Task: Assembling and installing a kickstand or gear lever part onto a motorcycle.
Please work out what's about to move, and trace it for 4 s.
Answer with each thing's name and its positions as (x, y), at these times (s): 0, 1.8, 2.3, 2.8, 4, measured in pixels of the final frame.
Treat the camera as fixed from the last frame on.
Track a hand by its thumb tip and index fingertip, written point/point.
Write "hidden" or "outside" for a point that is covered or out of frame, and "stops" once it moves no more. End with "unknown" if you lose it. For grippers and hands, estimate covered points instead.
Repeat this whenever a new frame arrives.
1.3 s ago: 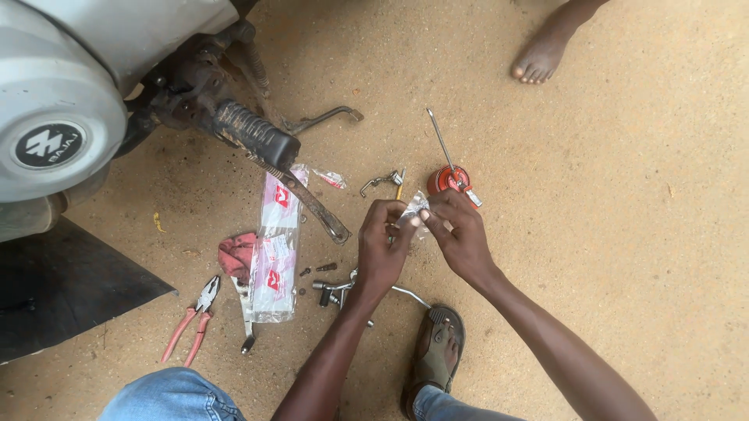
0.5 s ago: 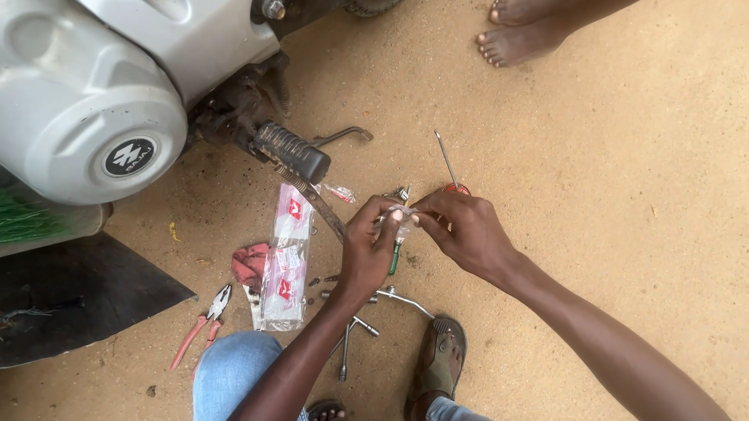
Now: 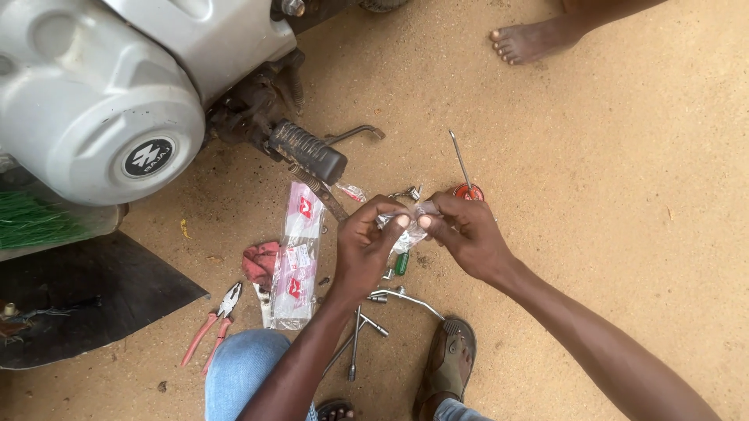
small clear plastic hardware bag: (404, 228) hidden hidden (416, 311) (408, 250)

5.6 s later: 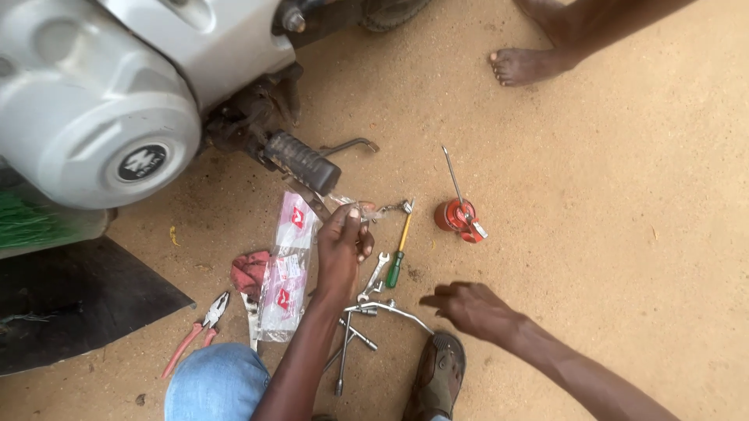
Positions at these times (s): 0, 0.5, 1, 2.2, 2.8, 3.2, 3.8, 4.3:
small clear plastic hardware bag: (370, 215) (397, 228) (381, 245) (279, 249) (314, 273) stops
silver gear lever with black rubber tip: (386, 308) (386, 308) (386, 308) (386, 308) (386, 308) (386, 308) (386, 308) (352, 280)
small silver washer: hidden hidden hidden hidden hidden (368, 227) (350, 235) (350, 235)
left hand: (356, 212)/(369, 207) (391, 228)/(389, 222) (369, 234)/(374, 230) (298, 275)/(295, 264) (334, 293)/(344, 286) (338, 289)/(343, 283) (338, 291)/(343, 279) (338, 284)/(344, 276)
right hand: (438, 314)/(422, 300) (409, 207)/(392, 208) (386, 228)/(374, 226) (369, 233)/(362, 225) (370, 233)/(364, 227) (372, 229)/(368, 224) (364, 225)/(359, 216) (378, 284)/(376, 281)

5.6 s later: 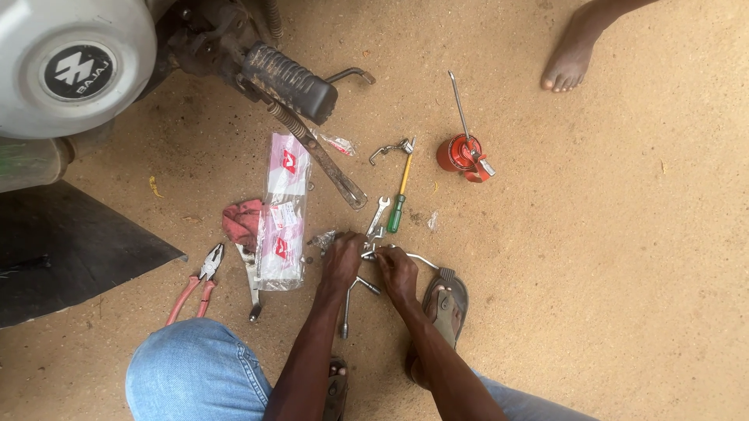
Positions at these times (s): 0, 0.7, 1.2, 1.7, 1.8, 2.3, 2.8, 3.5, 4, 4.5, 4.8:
left hand: (354, 243)/(362, 237) (372, 246)/(374, 243) (367, 251)/(374, 244) (369, 254)/(376, 244) (369, 254)/(376, 244) (370, 255)/(375, 245) (364, 256)/(378, 249) (367, 253)/(369, 247) stops
right hand: (380, 254)/(380, 251) (379, 256)/(378, 252) (378, 254)/(377, 253) (379, 254)/(378, 252) (379, 253)/(378, 252) (378, 255)/(378, 251) (388, 250)/(386, 247) (384, 241)/(383, 241) (376, 247)/(374, 245) (384, 240)/(376, 236) (374, 208)/(368, 207)

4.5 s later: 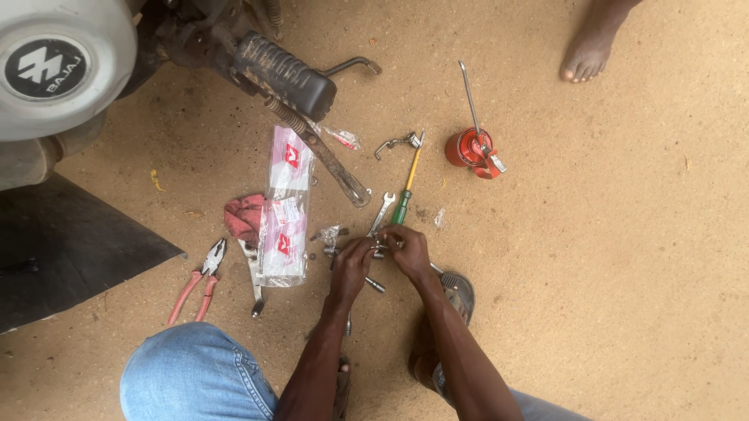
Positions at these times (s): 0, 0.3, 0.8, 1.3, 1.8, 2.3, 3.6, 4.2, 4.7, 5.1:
silver gear lever with black rubber tip: (382, 247) (386, 248) (382, 246) (382, 249) (380, 246) (381, 247) (378, 237) (384, 272) (377, 275) (376, 267)
silver linkage rod with clamp: (379, 239) (378, 234) (375, 233) (373, 235) (372, 232) (371, 233) (378, 229) (379, 259) (376, 264) (376, 254)
left hand: (371, 248)/(375, 240) (370, 250)/(373, 244) (367, 249)/(370, 245) (366, 251)/(369, 247) (365, 247)/(367, 241) (366, 249)/(367, 243) (372, 241)/(375, 235) (371, 262)/(375, 257) (368, 283)/(370, 276) (366, 269)/(368, 262)
right hand: (388, 234)/(380, 230) (379, 201)/(373, 199) (373, 192)/(361, 187) (363, 183)/(360, 188) (371, 198)/(366, 192) (382, 190)/(377, 191) (346, 175)/(348, 171) (381, 228)/(379, 219) (390, 268)/(388, 266) (381, 265)/(379, 263)

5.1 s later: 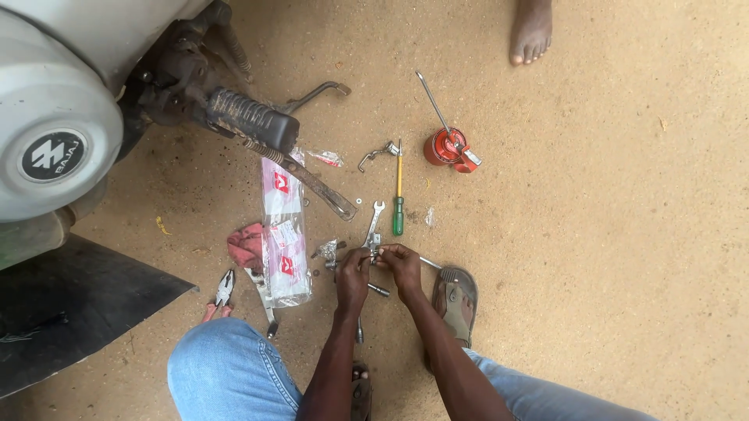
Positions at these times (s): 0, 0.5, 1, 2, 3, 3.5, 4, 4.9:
silver gear lever with black rubber tip: (377, 254) (383, 243) (389, 243) hidden hidden hidden hidden outside
silver linkage rod with clamp: (374, 241) (376, 234) (378, 236) (382, 231) (358, 230) (324, 218) (313, 223) (277, 236)
left hand: (367, 258)/(368, 250) (368, 249)/(370, 243) (370, 251)/(372, 245) (351, 273)/(349, 270) (342, 245)/(345, 231) (320, 226)/(313, 206) (286, 213)/(278, 197) (239, 217)/(243, 205)
right hand: (381, 251)/(379, 249) (383, 245)/(380, 243) (383, 249)/(381, 246) (373, 269)/(385, 252) (349, 239)/(364, 227) (327, 221)/(328, 211) (313, 187)/(303, 162) (335, 191)/(313, 179)

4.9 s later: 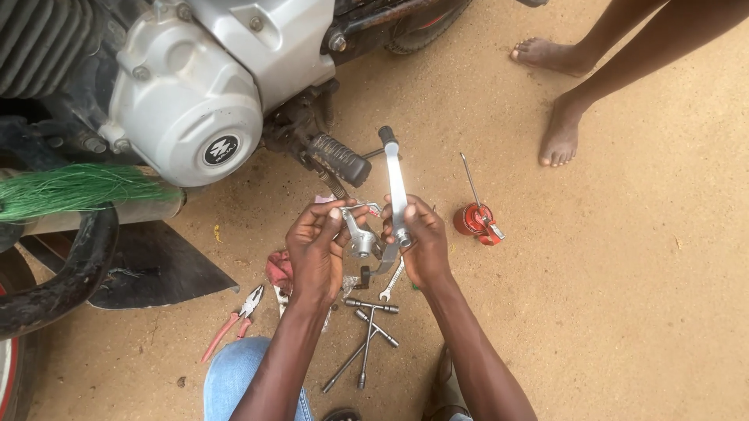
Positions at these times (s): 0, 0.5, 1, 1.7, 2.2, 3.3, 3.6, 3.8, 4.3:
small clear plastic hardware bag: (348, 284) (348, 284) (348, 284) (348, 284) (348, 284) (336, 255) (350, 221) (350, 221) hidden
silver gear lever with black rubber tip: (399, 213) (386, 205) (371, 209) (414, 287) (358, 337) (369, 305) stops
silver linkage rod with clamp: (359, 232) (378, 255) (370, 252) (360, 212) (339, 201) (307, 221) (314, 219) (319, 220) (319, 227)
long pink and white plastic package: (322, 202) (322, 202) (322, 202) (322, 202) (322, 202) (322, 202) (322, 202) (327, 222) (321, 190)
left hand: (336, 212)/(342, 204) (370, 235)/(378, 221) (375, 240)/(384, 225) (357, 214)/(366, 195) (337, 210)/(342, 191) (306, 227)/(310, 211) (312, 225)/(316, 209) (317, 226)/(320, 209) (316, 234)/(319, 215)
right hand: (405, 209)/(389, 199) (393, 212)/(392, 205) (397, 205)/(389, 203) (424, 270)/(417, 288) (369, 331)/(370, 342) (357, 274)/(354, 270) (364, 258)/(360, 255) (327, 257)/(323, 258) (371, 244)/(377, 240)

